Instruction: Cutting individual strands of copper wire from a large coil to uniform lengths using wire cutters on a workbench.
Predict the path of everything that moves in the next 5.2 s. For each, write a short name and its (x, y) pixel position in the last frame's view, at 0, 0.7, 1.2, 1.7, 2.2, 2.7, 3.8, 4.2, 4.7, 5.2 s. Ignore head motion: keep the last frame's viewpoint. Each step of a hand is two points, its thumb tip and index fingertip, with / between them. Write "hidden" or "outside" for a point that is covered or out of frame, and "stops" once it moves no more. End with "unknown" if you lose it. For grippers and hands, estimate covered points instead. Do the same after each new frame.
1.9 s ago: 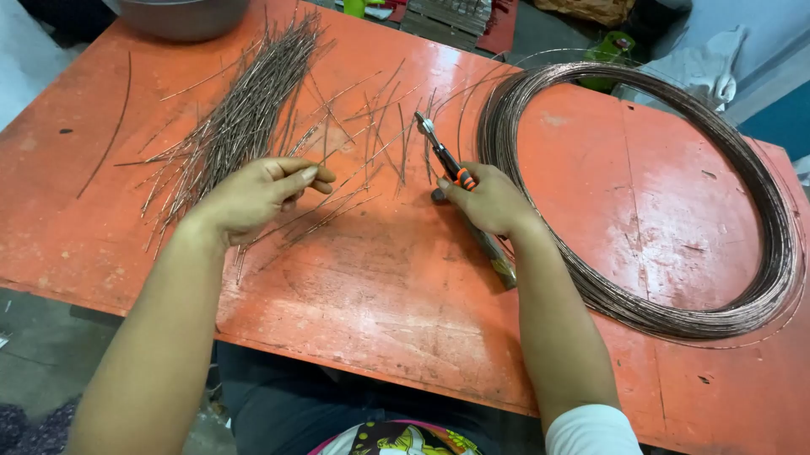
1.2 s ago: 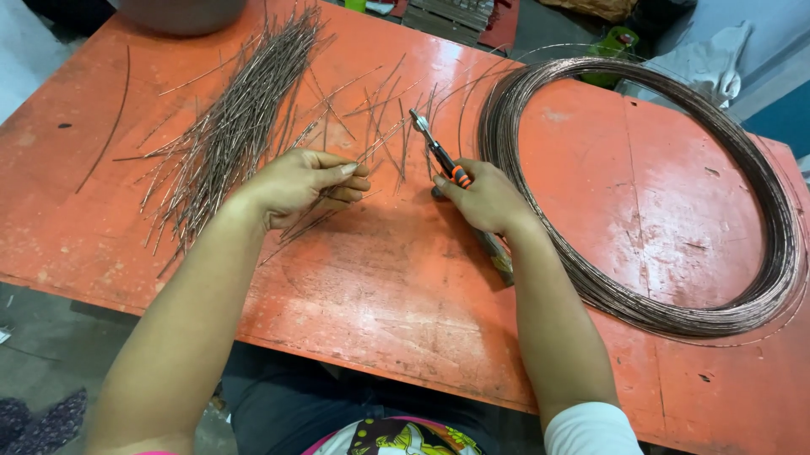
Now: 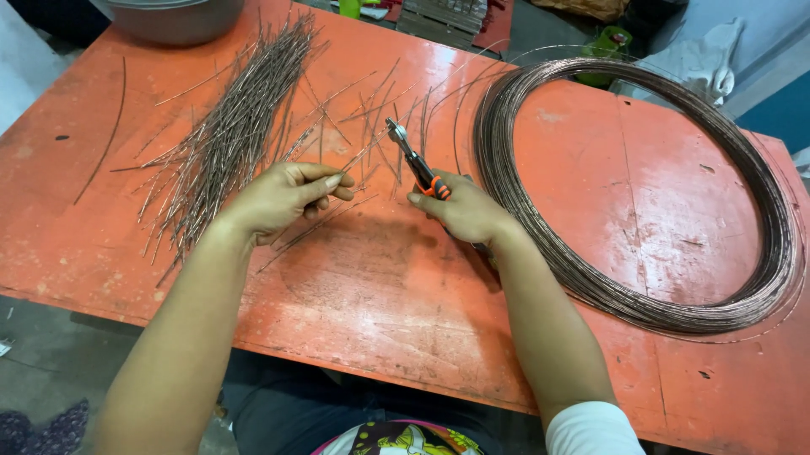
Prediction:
orange and black wire cutters: (421, 169) (408, 182) (410, 183) (433, 166) (441, 163) (440, 163) (432, 167) (426, 172) stops
long copper wire strand: (395, 126) (446, 75) (443, 70) (412, 77) (392, 119) (395, 129) (414, 108) stops
short copper wire piece: (354, 159) (384, 114) (383, 112) (336, 115) (300, 167) (304, 169) (323, 159) (346, 162) (358, 153) (358, 153)
left hand: (336, 182)/(349, 179) (394, 129)/(392, 132) (391, 136)/(392, 140) (355, 137)/(354, 139) (316, 203)/(319, 204) (317, 206)/(319, 209) (310, 167)/(335, 172) (341, 153)/(353, 157) (347, 158)/(358, 164) (345, 157)/(358, 164)
right hand: (413, 197)/(419, 199) (406, 205)/(411, 197) (415, 203)/(419, 199) (426, 188)/(436, 176) (433, 185)/(437, 196) (431, 185)/(432, 193) (428, 186)/(429, 185) (416, 191)/(422, 189) stops

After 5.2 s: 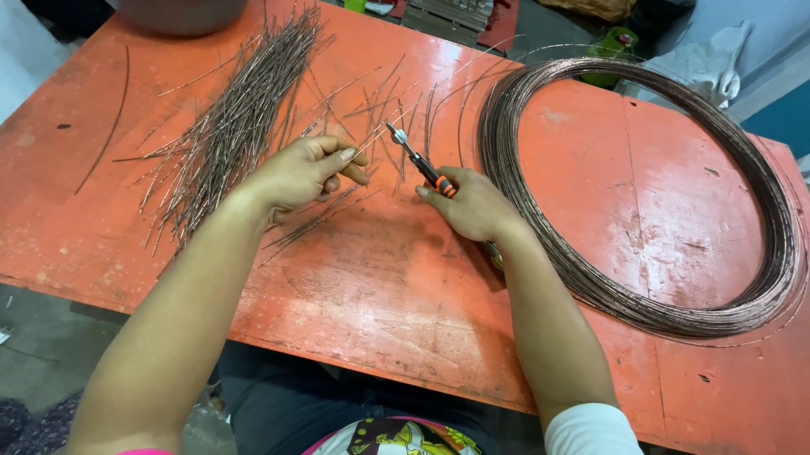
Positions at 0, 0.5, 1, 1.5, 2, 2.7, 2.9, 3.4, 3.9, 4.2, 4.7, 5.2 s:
orange and black wire cutters: (427, 169) (426, 172) (427, 170) (426, 170) (422, 164) (427, 172) (426, 172) (442, 160) (461, 149) (457, 150) (448, 159) (443, 161)
long copper wire strand: (424, 100) (425, 100) (425, 100) (426, 100) (428, 94) (482, 57) (479, 60) (462, 66) (422, 101) (416, 109) (410, 115) (422, 109)
short copper wire piece: (362, 148) (358, 147) (355, 153) (354, 154) (347, 147) (406, 99) (405, 98) (376, 96) (323, 141) (316, 146) (319, 148) (354, 160)
left hand: (349, 152)/(363, 159) (345, 155)/(359, 159) (337, 167)/(351, 168) (334, 170)/(350, 172) (329, 165)/(343, 165) (414, 117)/(412, 116) (416, 122)/(411, 121) (383, 127)/(380, 129) (334, 171)/(335, 171) (324, 180)/(326, 181) (313, 162)/(328, 167) (338, 177)/(351, 183)
right hand: (419, 191)/(425, 190) (423, 195)/(425, 193) (421, 189)/(422, 200) (419, 185)/(420, 195) (414, 193)/(418, 188) (421, 196)/(427, 189) (433, 190)/(434, 186) (438, 184)/(445, 173) (450, 172)/(450, 170) (445, 173)/(447, 184) (438, 179)/(448, 190) (433, 181)/(440, 183)

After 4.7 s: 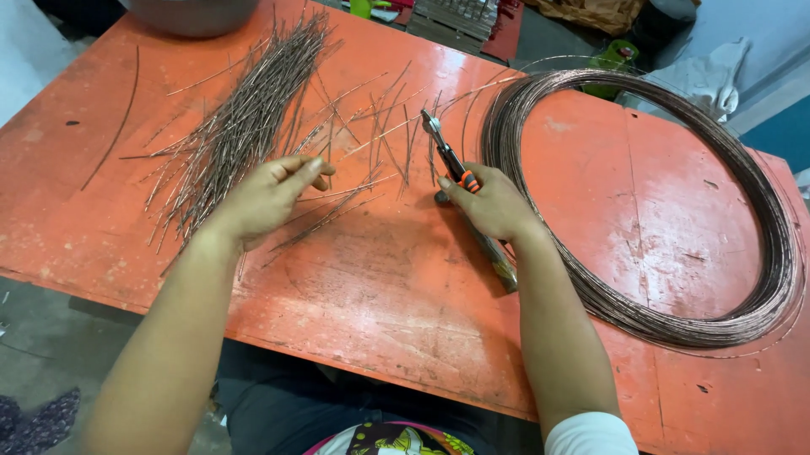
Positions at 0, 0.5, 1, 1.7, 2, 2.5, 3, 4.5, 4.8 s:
orange and black wire cutters: (452, 163) (446, 165) (436, 173) (430, 176) (437, 169) (430, 171) (425, 171) (428, 176) (433, 174)
long copper wire strand: (415, 119) (426, 113) (428, 110) (430, 114) (429, 88) (439, 97) (437, 96) (447, 59) (434, 52)
short copper wire piece: (324, 149) (358, 162) (364, 151) (368, 154) (365, 146) (364, 155) (362, 154) (409, 98) (388, 92)
left hand: (318, 163)/(333, 169) (343, 178)/(355, 185) (353, 163)/(363, 169) (356, 166)/(367, 169) (350, 165)/(363, 164) (353, 173)/(364, 171) (343, 173)/(356, 168) (421, 114)/(421, 114) (404, 112)/(406, 111)
right hand: (441, 183)/(451, 194) (437, 184)/(443, 186) (430, 189)/(434, 192) (425, 194)/(429, 196) (426, 188)/(426, 195) (422, 187)/(423, 189) (417, 199)/(419, 194) (429, 196)/(437, 188) (435, 198)/(441, 180)

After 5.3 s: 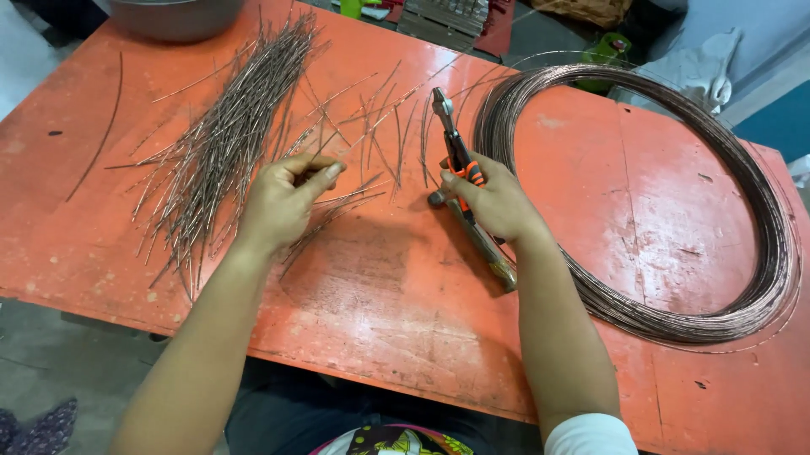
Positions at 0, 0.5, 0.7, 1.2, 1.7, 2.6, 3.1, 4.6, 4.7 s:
orange and black wire cutters: (457, 150) (455, 151) (453, 155) (441, 163) (430, 169) (423, 175) (426, 171) (413, 176) (413, 176)
long copper wire strand: (415, 91) (429, 100) (427, 102) (433, 99) (434, 94) (432, 89) (433, 74) (434, 91) (434, 91)
short copper wire piece: (320, 149) (306, 167) (304, 170) (304, 143) (361, 150) (366, 151) (359, 142) (357, 155) (357, 155)
left hand: (338, 170)/(338, 166) (327, 187)/(328, 181) (323, 196)/(323, 188) (305, 155)/(325, 158) (352, 156)/(367, 168) (356, 158)/(374, 174) (344, 156)/(360, 172) (340, 169)/(355, 178) (339, 168)/(354, 178)
right hand: (438, 176)/(438, 174) (438, 177)/(441, 181) (439, 179)/(441, 183) (434, 184)/(435, 184) (425, 188)/(425, 188) (417, 197)/(421, 197) (418, 192)/(419, 200) (409, 204)/(410, 200) (409, 202)/(409, 199)

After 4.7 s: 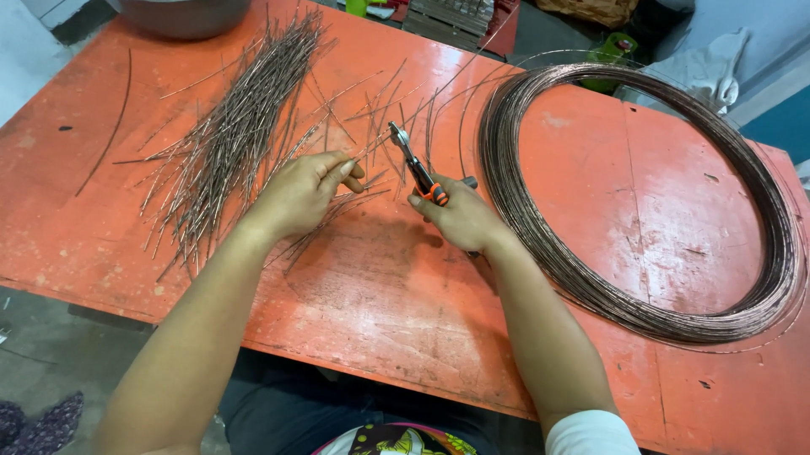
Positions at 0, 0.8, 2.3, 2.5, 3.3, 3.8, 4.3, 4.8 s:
orange and black wire cutters: (419, 174) (422, 182) (459, 146) (437, 154) (432, 168) (495, 131) (507, 133) (462, 147)
long copper wire strand: (440, 90) (452, 64) (431, 146) (415, 156) (430, 213) (437, 187) (432, 186) (410, 191)
short copper wire piece: (363, 153) (407, 101) (367, 155) (350, 130) (350, 84) (411, 192) (400, 203) (404, 179)
left hand: (346, 165)/(361, 175) (410, 126)/(411, 126) (375, 175)/(388, 173) (362, 164)/(379, 162) (352, 93)/(364, 103) (419, 207)/(422, 199) (406, 207)/(412, 200) (407, 193)/(416, 190)
right hand: (415, 200)/(414, 197) (422, 203)/(426, 196) (445, 164)/(458, 135) (425, 179)/(437, 155) (423, 191)/(417, 179) (454, 156)/(455, 151) (466, 150)/(467, 145) (428, 171)/(429, 167)

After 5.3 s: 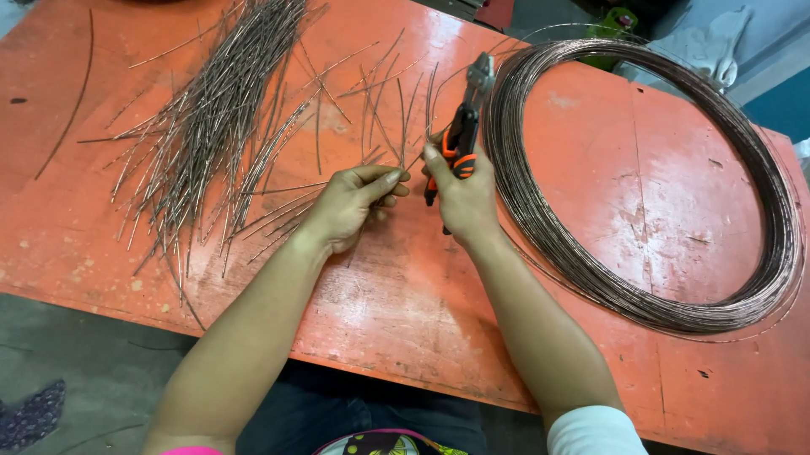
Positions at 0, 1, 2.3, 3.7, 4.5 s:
orange and black wire cutters: (463, 126) (460, 126) (447, 142) (425, 161) (428, 157)
long copper wire strand: (408, 169) (405, 183) (391, 130) (381, 104) (383, 107)
short copper wire piece: (401, 158) (410, 176) (382, 141) (368, 93) (370, 95)
small hammer: (480, 218) (480, 218) (480, 218) (480, 218) (510, 225)
left hand: (399, 175)/(404, 175) (405, 183)/(411, 182) (374, 153)/(380, 150) (386, 107)/(380, 96) (395, 103)/(390, 103)
right hand: (429, 150)/(432, 146) (427, 151)/(437, 124) (431, 164)/(436, 146) (424, 184)/(429, 173) (441, 183)/(446, 174)

